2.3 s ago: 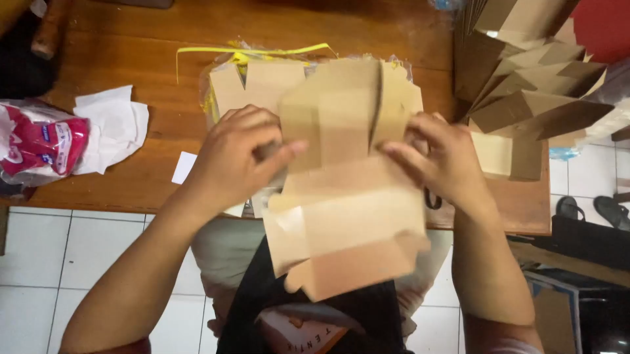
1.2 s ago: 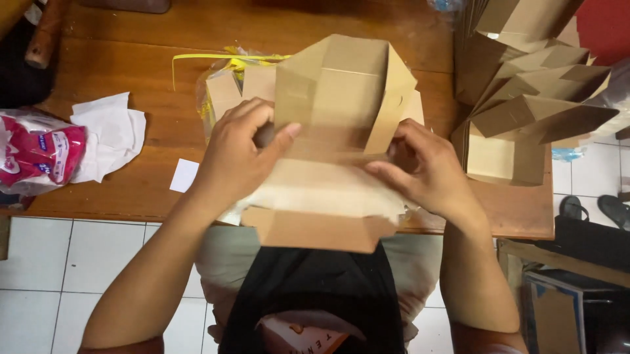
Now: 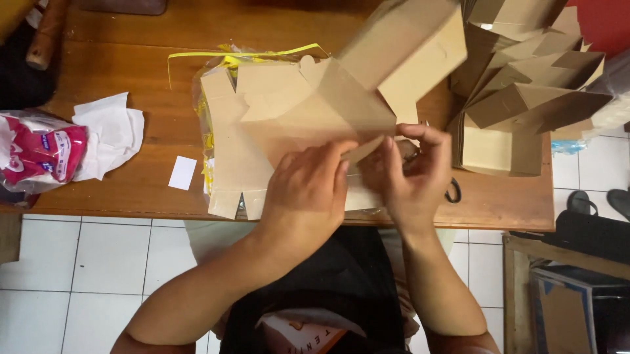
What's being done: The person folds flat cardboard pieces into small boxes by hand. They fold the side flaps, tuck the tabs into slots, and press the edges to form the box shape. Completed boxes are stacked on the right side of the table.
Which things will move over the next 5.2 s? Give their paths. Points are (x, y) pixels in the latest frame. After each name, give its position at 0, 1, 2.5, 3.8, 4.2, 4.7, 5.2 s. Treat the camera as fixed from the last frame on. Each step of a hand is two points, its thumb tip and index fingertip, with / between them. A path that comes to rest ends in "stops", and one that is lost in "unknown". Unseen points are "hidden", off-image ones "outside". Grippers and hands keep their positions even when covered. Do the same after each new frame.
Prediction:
brown cardboard box with lid: (349, 108) (327, 111) (315, 108) (297, 125) (289, 121) (291, 131) (293, 124)
left hand: (342, 166)/(354, 148) (338, 144)/(326, 156) (335, 145)/(336, 138) (351, 173)/(346, 157) (342, 178)/(338, 163) (360, 177)/(360, 157) (359, 177)/(358, 159)
right hand: (390, 139)/(406, 132) (342, 158)/(336, 152) (353, 156)/(346, 147) (366, 170)/(377, 163) (360, 155)/(379, 157) (376, 161)/(397, 152) (373, 166)/(386, 158)

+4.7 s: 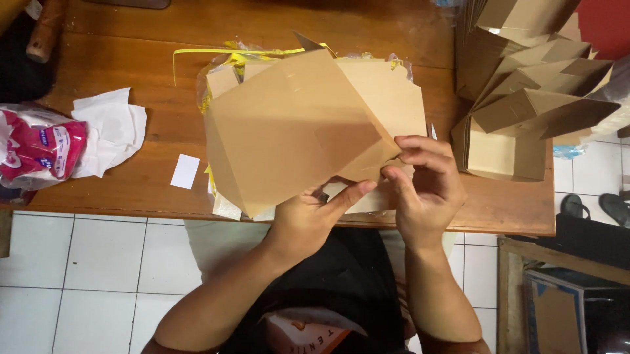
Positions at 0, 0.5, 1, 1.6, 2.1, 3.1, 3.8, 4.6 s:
brown cardboard box with lid: (300, 133) (303, 126) (310, 109) (343, 137) (404, 129) (382, 136) (305, 142) (290, 133)
left hand: (371, 181)/(370, 161) (370, 181)/(369, 163) (352, 171)/(353, 164) (365, 214)/(366, 212) (294, 136)/(224, 88) (379, 223)/(369, 152) (348, 197)/(318, 178) (337, 185)/(319, 179)
right hand: (386, 165)/(407, 156) (383, 170)/(396, 162) (365, 182)/(363, 176) (388, 174)/(430, 107) (466, 152)/(457, 136) (405, 129)/(411, 92) (412, 176)/(420, 175) (343, 202)/(361, 177)

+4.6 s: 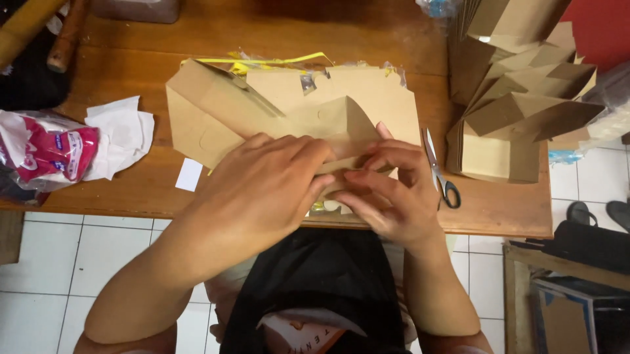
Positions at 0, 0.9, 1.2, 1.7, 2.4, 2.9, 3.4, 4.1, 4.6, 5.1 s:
brown cardboard box with lid: (285, 133) (288, 124) (288, 119) (283, 124) (329, 133) (316, 156) (310, 165) (312, 130) (319, 134) (358, 176)
left hand: (329, 181)/(313, 176) (342, 155)/(335, 166) (342, 159)/(334, 168) (344, 173)/(343, 179) (357, 171)/(342, 147) (329, 180)/(316, 173) (347, 209)/(342, 197) (347, 180)/(343, 171) (359, 180)/(361, 171) (324, 226)/(337, 223)
right hand: (336, 198)/(352, 174) (358, 169)/(349, 162) (356, 178)/(357, 165) (361, 177)/(378, 156) (341, 193)/(399, 145) (372, 203)/(374, 172) (379, 213)/(380, 195) (366, 167)/(379, 165) (378, 168)/(385, 165) (441, 181)/(437, 126)

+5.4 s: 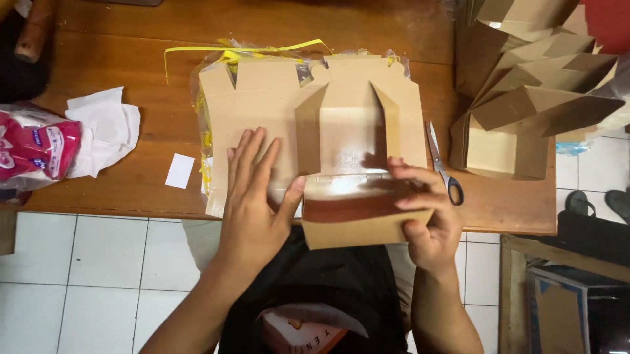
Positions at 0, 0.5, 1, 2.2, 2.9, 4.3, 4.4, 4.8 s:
brown cardboard box with lid: (356, 172) (391, 212) (369, 195) (544, 123) (533, 139) (514, 128) stops
flat die-cut cardboard blank: (281, 123) (281, 123) (281, 123) (281, 123) (281, 123) (312, 120) stops
left hand: (299, 182)/(279, 140) (301, 167)/(326, 179) (328, 217)/(317, 210) (486, 151)/(485, 106) (475, 162)/(488, 126) (336, 190)/(345, 186) (334, 188)/(345, 184) (342, 177)/(344, 182)
right hand: (411, 224)/(400, 206) (483, 210)/(533, 174) (416, 213)/(407, 214) (563, 158)/(604, 133) (546, 157)/(570, 131) (384, 200)/(381, 183) (385, 196)/(382, 183) (383, 207)/(379, 186)

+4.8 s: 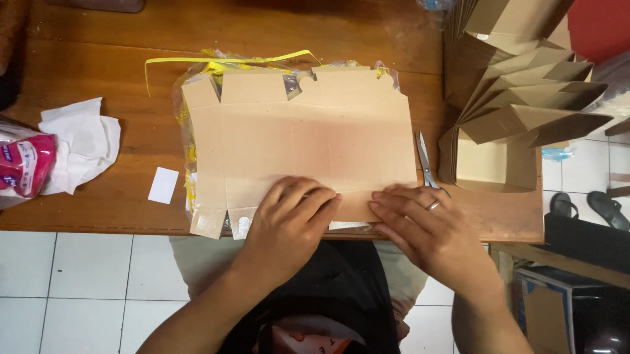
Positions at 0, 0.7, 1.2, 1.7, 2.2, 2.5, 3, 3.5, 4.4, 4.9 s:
left hand: (332, 197)/(334, 201) (349, 224)/(347, 209) (352, 205)/(350, 195) (336, 198)/(357, 170) (330, 190)/(343, 180) (367, 225)/(349, 182) (368, 222)/(359, 185) (294, 212)/(289, 176) (301, 228)/(285, 179) (343, 243)/(337, 202)
right hand: (374, 225)/(369, 204) (382, 224)/(377, 209) (383, 214)/(369, 194) (374, 197)/(371, 173) (368, 177)/(375, 142) (368, 177)/(368, 166) (370, 204)/(365, 187) (367, 209)/(365, 183) stops

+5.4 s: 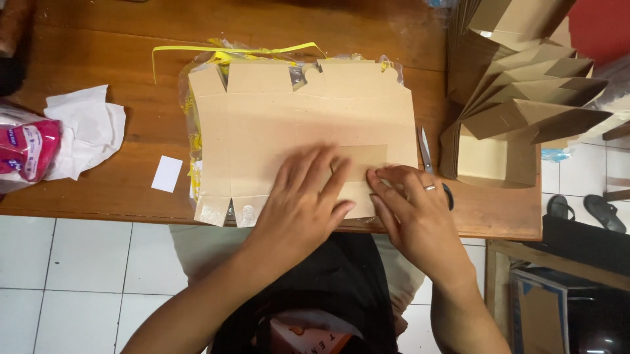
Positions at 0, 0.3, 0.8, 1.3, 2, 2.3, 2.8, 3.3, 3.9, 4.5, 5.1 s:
flat die-cut cardboard blank: (305, 139) (305, 139) (303, 140) (303, 141) (306, 146) (305, 144) (303, 146) (301, 144) (292, 148) (292, 148) (294, 142)
left hand: (354, 204)/(348, 160) (357, 184)/(364, 149) (350, 179)/(366, 171) (350, 183)/(366, 175) (348, 203)/(379, 192) (349, 210)/(358, 216) (364, 200)/(363, 198) (344, 203)/(351, 194) (321, 211)/(321, 211) (321, 211)/(323, 210) (318, 202)/(322, 198)
right hand: (374, 198)/(369, 173) (381, 201)/(375, 173) (394, 219)/(401, 175) (405, 205)/(405, 190) (406, 225)/(395, 210) (397, 204)/(398, 198) (396, 209)/(431, 174) (418, 203)/(431, 172) (366, 144)/(382, 111) (369, 141)/(385, 122) (390, 150)/(371, 130)

